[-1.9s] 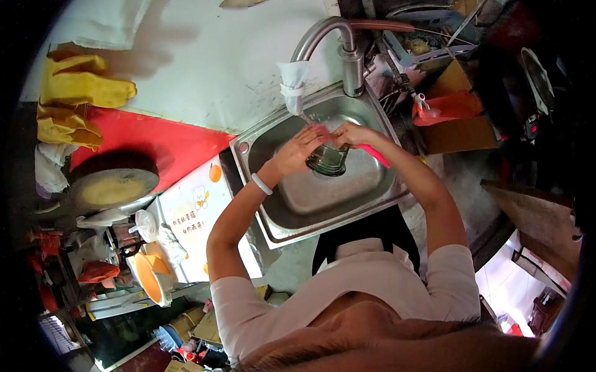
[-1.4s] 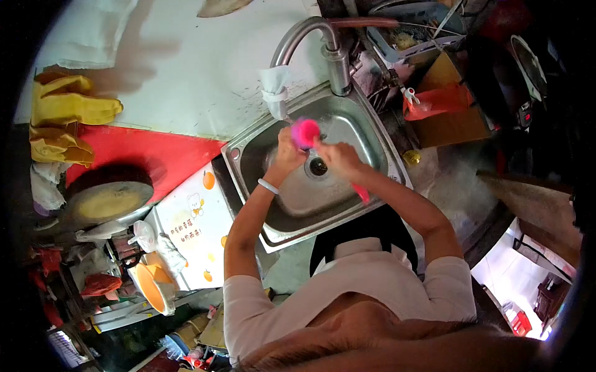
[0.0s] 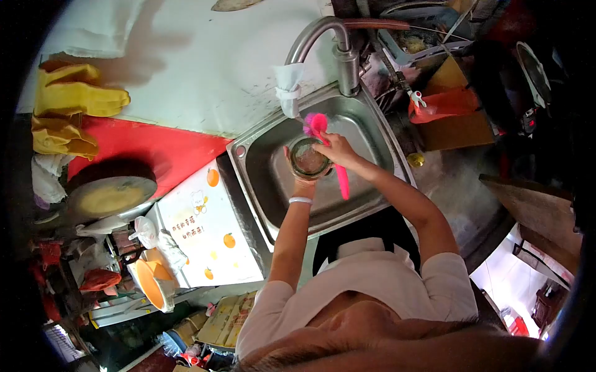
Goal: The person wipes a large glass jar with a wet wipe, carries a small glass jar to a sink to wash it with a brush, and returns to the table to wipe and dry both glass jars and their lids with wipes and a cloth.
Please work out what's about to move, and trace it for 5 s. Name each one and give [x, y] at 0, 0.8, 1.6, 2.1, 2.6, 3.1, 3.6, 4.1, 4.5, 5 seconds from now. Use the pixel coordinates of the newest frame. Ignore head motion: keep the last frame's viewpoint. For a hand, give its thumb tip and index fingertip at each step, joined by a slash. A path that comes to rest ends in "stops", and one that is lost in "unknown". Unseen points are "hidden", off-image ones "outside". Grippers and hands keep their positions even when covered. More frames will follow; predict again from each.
small green glass jar: [309, 157] [311, 142] [322, 136] [308, 140] [278, 196] [279, 214] [274, 219] [285, 214] [292, 215] [298, 211]
pink scrub brush: [334, 153] [347, 146] [360, 146] [370, 165] [372, 161] [354, 158] [342, 155] stops
left hand: [284, 149]/[311, 138] [292, 132]/[314, 124] [312, 122]/[315, 118] [313, 146]/[296, 123] [259, 194]/[275, 183] [258, 214]/[276, 200] [255, 221]/[272, 203] [262, 214]/[277, 201] [269, 220]/[285, 203] [280, 211]/[291, 197]
right hand: [314, 148]/[321, 135] [334, 152]/[333, 150] [341, 142]/[339, 140] [355, 158]/[360, 157] [360, 166]/[358, 153] [338, 152]/[342, 143] [300, 137]/[298, 135] [298, 116]/[298, 121] [293, 127]/[293, 126] [299, 127]/[302, 134]

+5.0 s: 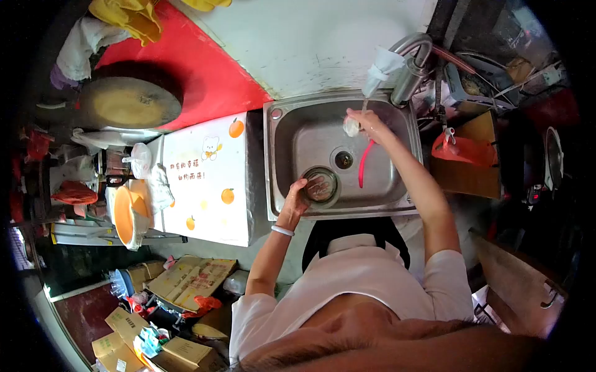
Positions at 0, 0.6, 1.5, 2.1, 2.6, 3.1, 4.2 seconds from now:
small green glass jar: [319, 187] [327, 151] [329, 138] [342, 124] [322, 123] [339, 126] [334, 129]
white wet wipe: [351, 126] [356, 117] [353, 118] [360, 120] [374, 127] [378, 133] [355, 129]
left hand: [304, 180]/[316, 172] [303, 141]/[322, 138] [308, 125]/[324, 122] [323, 112]/[341, 107] [302, 112]/[321, 105] [321, 118]/[339, 111] [315, 122]/[332, 112]
right hand: [349, 112]/[348, 120] [358, 111]/[355, 113] [349, 114]/[349, 117] [356, 120]/[356, 113] [372, 119]/[369, 116] [374, 122]/[379, 120] [360, 131]/[360, 128]

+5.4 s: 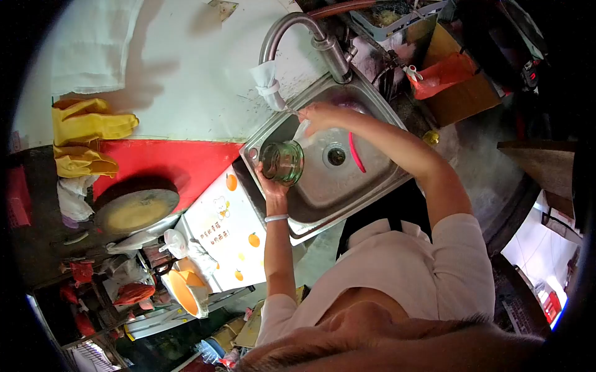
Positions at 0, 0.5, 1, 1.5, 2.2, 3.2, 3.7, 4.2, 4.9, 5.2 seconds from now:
small green glass jar: [282, 162] [289, 157] [291, 140] [283, 150] [291, 155] [294, 139] [311, 122] [324, 107] [298, 144] [297, 161]
white wet wipe: [302, 130] [312, 121] [317, 128] [318, 114] [305, 111] [322, 128] hidden hidden hidden hidden
left hand: [261, 163]/[273, 147] [266, 156]/[278, 143] [268, 142]/[281, 124] [262, 150]/[274, 136] [269, 156]/[283, 141] [273, 145]/[285, 126] [293, 121]/[300, 117] [330, 118]/[314, 97] [307, 155]/[285, 133] [306, 167]/[286, 153]
right hand: [304, 127]/[306, 119] [313, 118]/[316, 111] [313, 111]/[311, 119] [322, 109]/[322, 103] [297, 104]/[301, 108] [325, 110]/[316, 119] [327, 121]/[326, 127] [355, 109]/[353, 119] [346, 39]/[346, 57] [353, 45]/[360, 50]

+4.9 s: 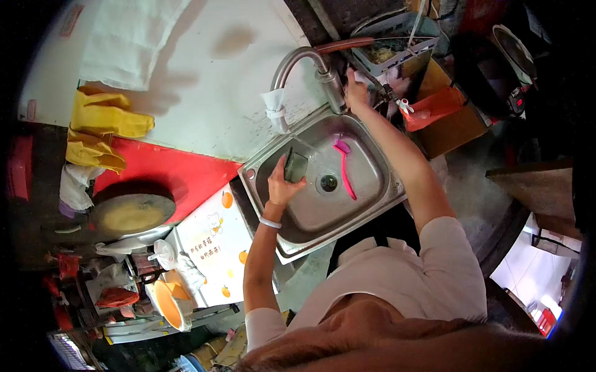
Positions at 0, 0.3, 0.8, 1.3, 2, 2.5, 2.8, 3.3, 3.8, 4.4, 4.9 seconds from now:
small green glass jar: [295, 166] [293, 182] [295, 199] [314, 185] [319, 192] [302, 193] [401, 203] [527, 237] [509, 200] [563, 230] hidden
left hand: [303, 177]/[285, 155] [301, 189]/[283, 174] [295, 198]/[286, 193] [326, 191]/[305, 176] [325, 200]/[310, 179] [291, 187]/[295, 181] [389, 189]/[398, 183] [532, 221]/[535, 225] [509, 203]/[510, 185] [569, 216]/[563, 232] unknown
right hand: [346, 73]/[345, 90] [352, 78]/[358, 84] [341, 134]/[344, 147] [345, 162]/[346, 170] [343, 156]/[349, 169] [341, 187]/[346, 185] [406, 196]/[409, 195] [527, 230]/[526, 222] [535, 241]/[530, 239] [548, 285]/[545, 285] [543, 299]/[542, 299]

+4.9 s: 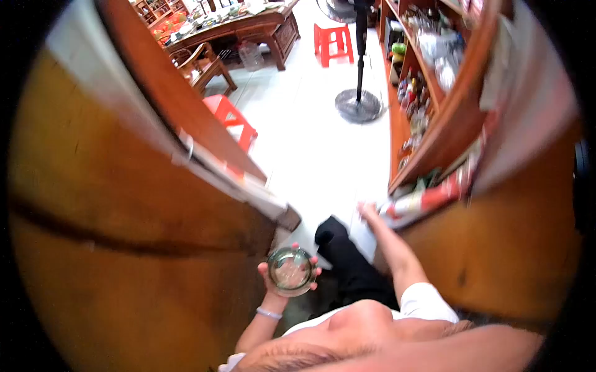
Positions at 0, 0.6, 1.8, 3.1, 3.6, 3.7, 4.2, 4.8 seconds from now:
small green glass jar: [291, 270] [242, 55] [226, 18] outside outside outside outside outside
beige cloth: hidden [274, 8] [274, 8] [274, 8] [267, 2] outside outside [271, 2]
pink cloth: hidden hidden [248, 8] [248, 8] [248, 8] [248, 8] [247, 9] [270, 5]
left hand: [264, 264]/[299, 247] [221, 58]/[254, 49] [218, 17]/[227, 16] outside outside outside outside outside
right hand: [358, 209]/[358, 212] [383, 140]/[385, 151] [280, 10]/[281, 12] outside [275, 4]/[274, 5] [277, 1]/[277, 2] [253, 4]/[253, 5] outside

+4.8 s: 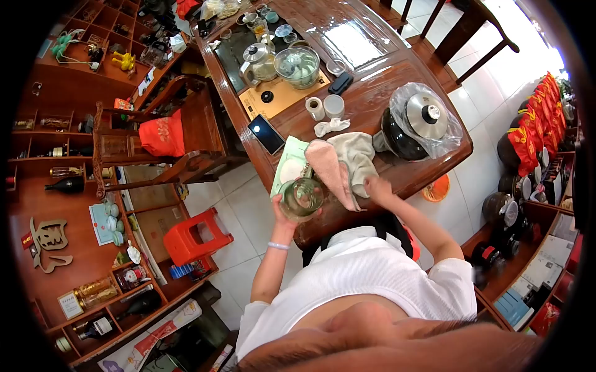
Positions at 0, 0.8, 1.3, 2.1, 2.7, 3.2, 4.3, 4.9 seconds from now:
small green glass jar: [302, 199] [324, 175] [334, 174] [332, 180] stops
white wet wipe: hidden hidden hidden hidden hidden [470, 157] [456, 146] [428, 182]
beige cloth: [357, 158] [416, 175] [440, 142] [435, 127] stops
metal jar lid with plastic wrap: [426, 116] [426, 116] [426, 116] [438, 119] [435, 117] [366, 46] [369, 105] [369, 105]
left hand: [280, 195]/[303, 180] [339, 183]/[323, 159] [350, 193]/[344, 163] [433, 157]/[452, 119] [427, 124]/[437, 119] [362, 45]/[365, 40] [366, 139]/[366, 134] [412, 168]/[413, 171]
right hand: [365, 185]/[367, 182] [446, 157]/[447, 156] [449, 130]/[447, 132] [461, 145]/[457, 148] [468, 123]/[463, 128] [476, 141]/[471, 143] [464, 137]/[464, 135] [441, 180]/[441, 176]

